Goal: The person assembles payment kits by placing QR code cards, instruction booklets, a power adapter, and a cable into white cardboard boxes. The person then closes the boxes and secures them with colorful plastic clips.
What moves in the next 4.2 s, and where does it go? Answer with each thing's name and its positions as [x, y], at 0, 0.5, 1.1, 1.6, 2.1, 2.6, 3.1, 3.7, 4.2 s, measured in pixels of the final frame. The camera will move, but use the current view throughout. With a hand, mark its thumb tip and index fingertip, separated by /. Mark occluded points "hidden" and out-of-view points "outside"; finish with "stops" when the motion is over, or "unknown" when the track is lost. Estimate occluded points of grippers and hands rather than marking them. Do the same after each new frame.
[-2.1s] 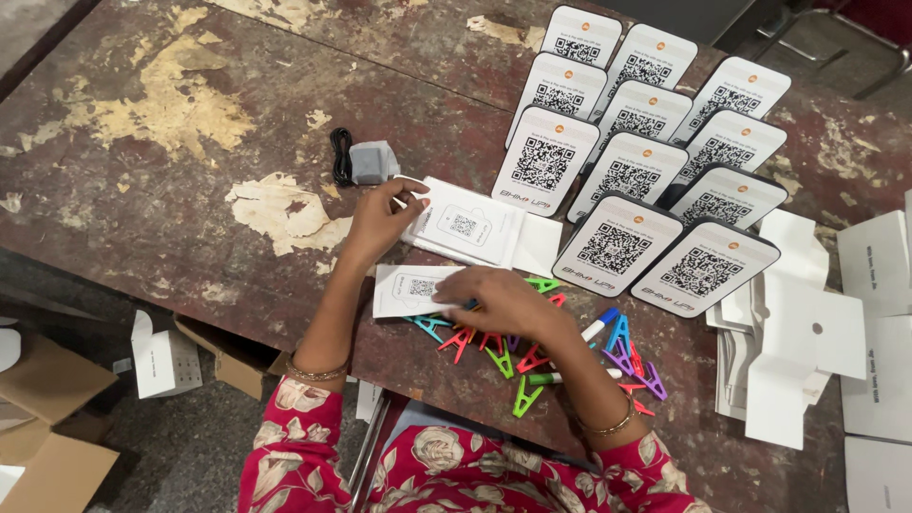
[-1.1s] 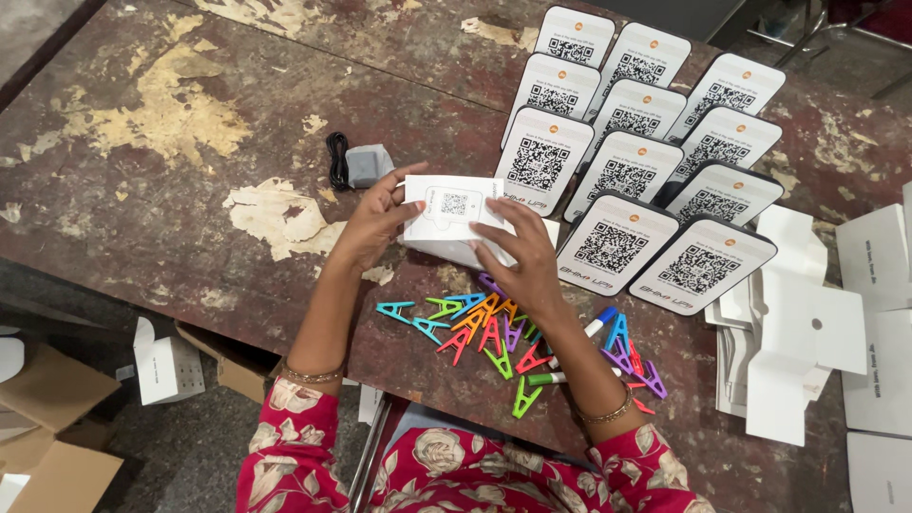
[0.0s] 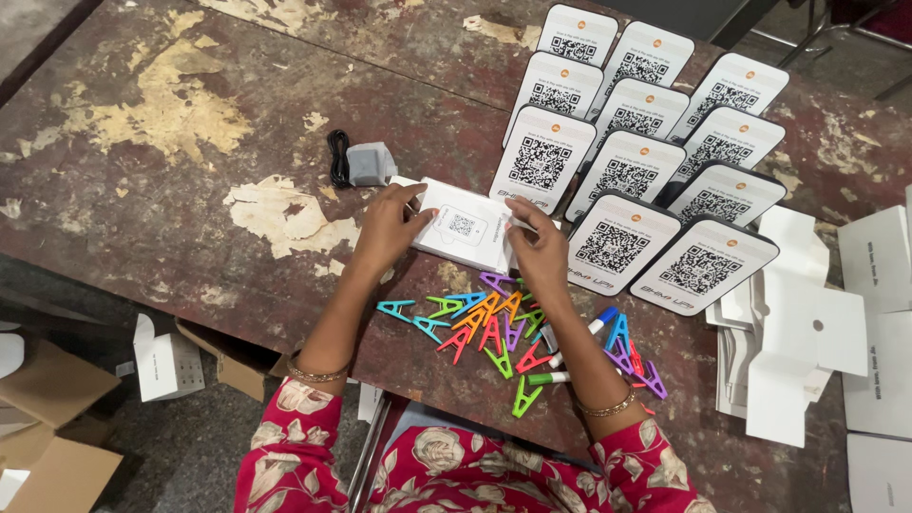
wrapped power adapter: [369, 164] [369, 164] [369, 164] [373, 158] [378, 158] [405, 151] [483, 217] [495, 216] [491, 215]
left hand: [433, 213]/[423, 186] [428, 212]/[422, 192] [410, 199]/[401, 174] [387, 186]/[371, 152] [385, 185]/[369, 150] [417, 185]/[400, 145] [483, 249]/[483, 198] [483, 245]/[481, 205] [482, 240]/[466, 172]
right hand: [510, 229]/[510, 203] [473, 260]/[472, 235] [472, 259]/[473, 242] [472, 259]/[472, 241] [472, 258]/[472, 241] [475, 239]/[479, 216] [497, 225]/[502, 201] [478, 247]/[505, 195] [497, 243]/[498, 205]

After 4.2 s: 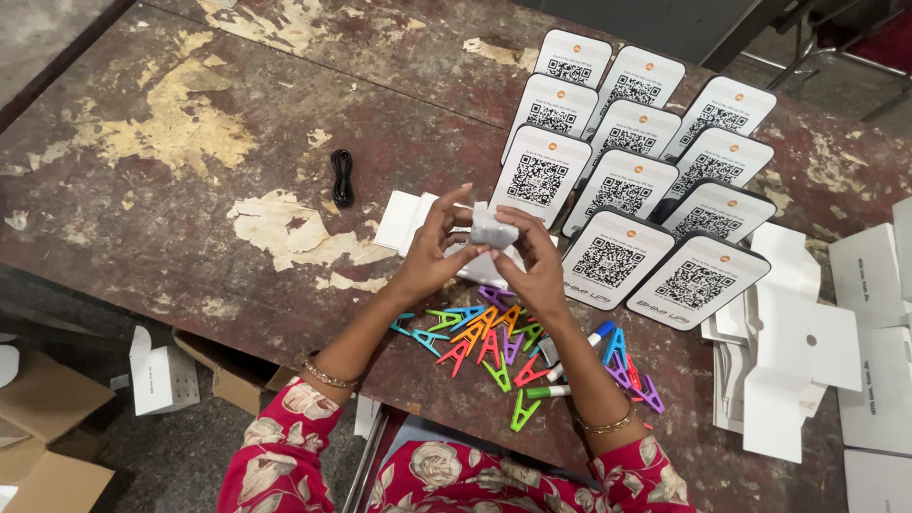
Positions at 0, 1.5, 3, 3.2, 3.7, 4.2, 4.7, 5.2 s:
wrapped power adapter: [492, 228] [456, 222] [445, 235] stops
coiled black cable: [342, 177] [342, 177] [414, 170] [455, 197] [474, 215] [493, 237] [482, 241] [483, 237]
left hand: [483, 253]/[467, 186] [447, 225]/[442, 208] [386, 189]/[388, 178] [422, 216]/[423, 203] [444, 226]/[448, 200] [463, 264]/[474, 241] [460, 250]/[468, 229] [438, 219]/[437, 203]
right hand: [497, 256]/[498, 218] [471, 260]/[470, 230] [474, 257]/[477, 218] [492, 242]/[520, 198] [491, 239]/[499, 208] [499, 238]/[512, 203] [499, 242]/[507, 209] [471, 264]/[487, 224]

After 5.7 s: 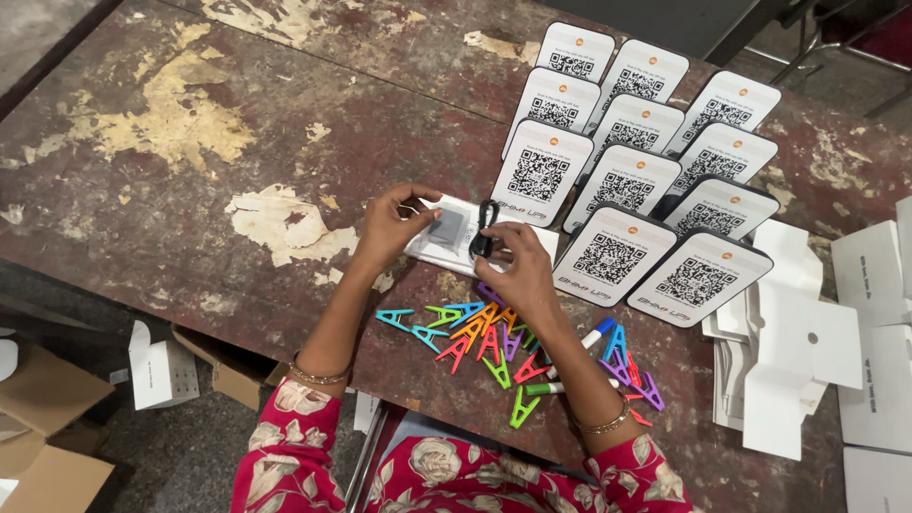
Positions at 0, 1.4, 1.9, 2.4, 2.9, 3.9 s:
blue-capped white marker: [591, 339] [591, 339] [591, 339] [591, 339] [573, 347] [584, 327]
small white packet: [548, 345] [548, 345] [548, 345] [548, 345] [548, 345] [497, 232]
pile of colorful plastic clips: [494, 336] [494, 336] [494, 336] [511, 341] [526, 343] [518, 347]
left hand: [438, 215]/[437, 198] [402, 206]/[401, 188] [401, 201]/[400, 185] [477, 400]/[478, 314] [521, 390]/[526, 340] [508, 305]/[488, 250]
right hand: [480, 261]/[485, 231] [523, 290]/[520, 259] [534, 327]/[524, 300] [593, 393]/[609, 338] [565, 357]/[558, 325] [504, 248]/[508, 219]

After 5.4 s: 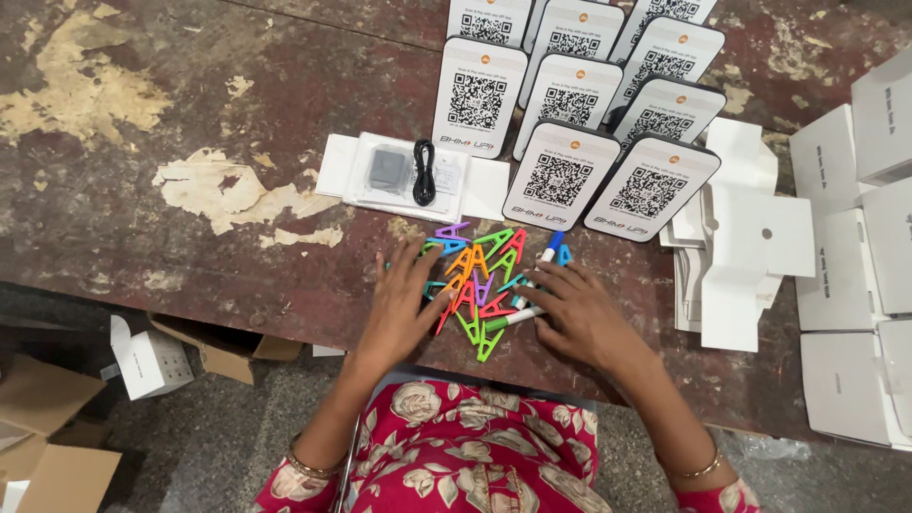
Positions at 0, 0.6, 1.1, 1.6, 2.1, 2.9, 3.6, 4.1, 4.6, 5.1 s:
blue-capped white marker: [543, 261] [559, 262] [517, 232] [465, 194] [480, 183] [468, 212] [468, 223] [475, 186] [482, 186] [475, 201]
green-capped white marker: [519, 316] [525, 297] [544, 193] [474, 194] [491, 183] [488, 219] [488, 205] [477, 201] [498, 189] [488, 204]
left hand: [452, 293]/[435, 246] [468, 290]/[464, 252] [492, 270]/[492, 238] [462, 229]/[455, 199] [472, 212]/[473, 191] [471, 224]/[475, 192] [473, 230]/[476, 206] [465, 219]/[468, 193] [486, 225]/[488, 189] [453, 227]/[463, 198]
right hand: [539, 325]/[518, 287] [549, 298]/[526, 281] [531, 227]/[536, 196] [466, 212]/[486, 168] [478, 229]/[482, 187] [512, 178]/[524, 148] [504, 162]/[507, 151] [475, 217]/[486, 182] [497, 230]/[494, 198] [489, 240]/[496, 211]

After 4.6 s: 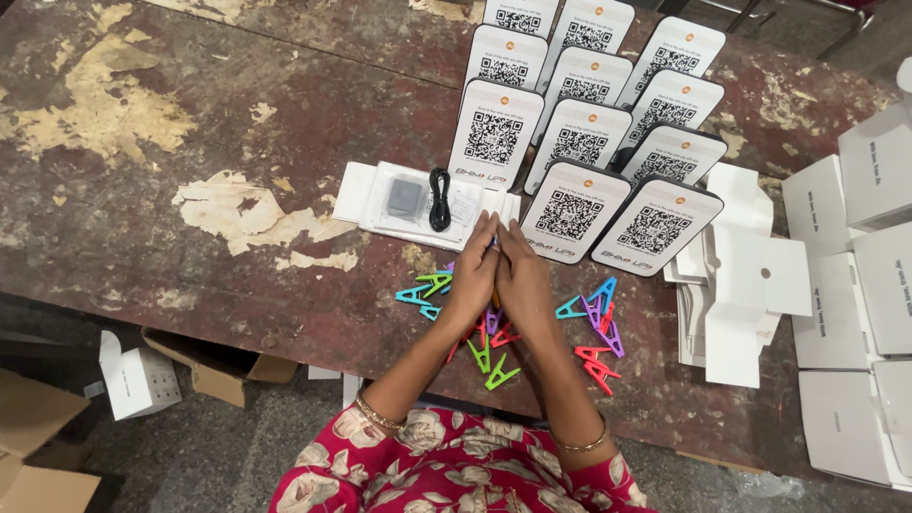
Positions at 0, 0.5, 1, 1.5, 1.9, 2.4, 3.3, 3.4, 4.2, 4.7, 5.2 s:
pile of colorful plastic clips: [490, 326] [490, 326] [490, 326] [486, 327] [481, 330] [513, 323] [544, 316] [542, 316] [535, 316] [551, 316] [552, 326]
orange plastic clip: hidden hidden hidden hidden hidden hidden [553, 272] [553, 272] [553, 272] [553, 272] [540, 290]
left hand: [493, 249]/[496, 215] [462, 251]/[472, 224] [453, 272]/[462, 253] [456, 314]/[456, 290] [468, 281]/[462, 255] [466, 334]/[445, 274] [515, 352]/[515, 312] [502, 318]/[512, 292] [490, 270]/[499, 253] [536, 347]/[542, 290] [543, 312]/[538, 273]
right hand: [504, 255]/[501, 224] [497, 265]/[504, 237] [508, 263]/[510, 245] [504, 310]/[506, 290] [483, 352]/[491, 296] [535, 343]/[545, 294] [586, 353]/[591, 325] [590, 344]/[592, 320] [588, 336]/[595, 321] [579, 313]/[583, 285] [578, 297]/[564, 270]

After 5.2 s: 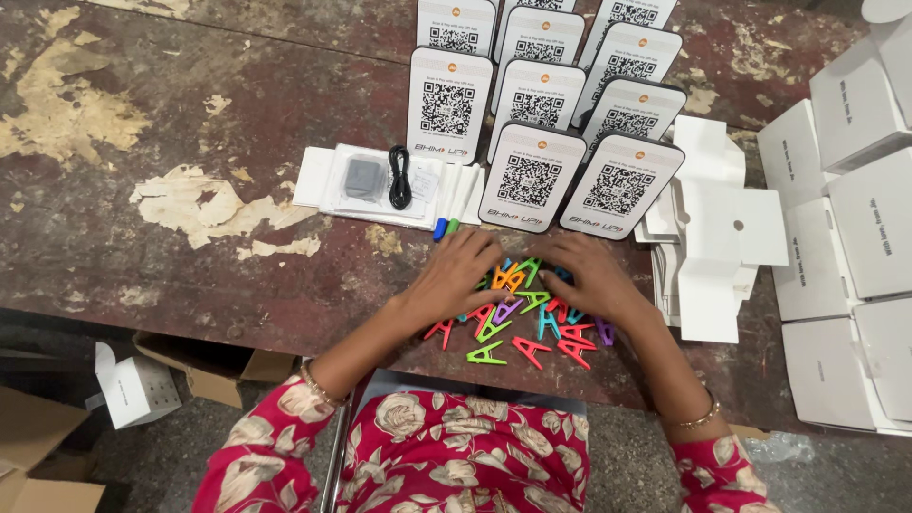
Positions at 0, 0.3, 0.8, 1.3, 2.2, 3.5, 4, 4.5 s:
orange plastic clip: [502, 275] [495, 282] [482, 267] [485, 266] [495, 261] [495, 247] stops
green plastic clip: [529, 269] [538, 283] [541, 276] [534, 267] [537, 268] [527, 252] stops
left hand: [507, 297]/[500, 258] [502, 305]/[504, 265] [496, 286]/[488, 249] [487, 276]/[488, 246] [483, 281]/[488, 251] [482, 265]/[485, 237] stops
right hand: [545, 279]/[529, 253] [544, 295]/[544, 273] [548, 294]/[545, 268] [539, 282]/[538, 256] [552, 271]/[525, 253] [531, 266]/[533, 242] [530, 264]/[532, 239] [532, 261]/[534, 234]

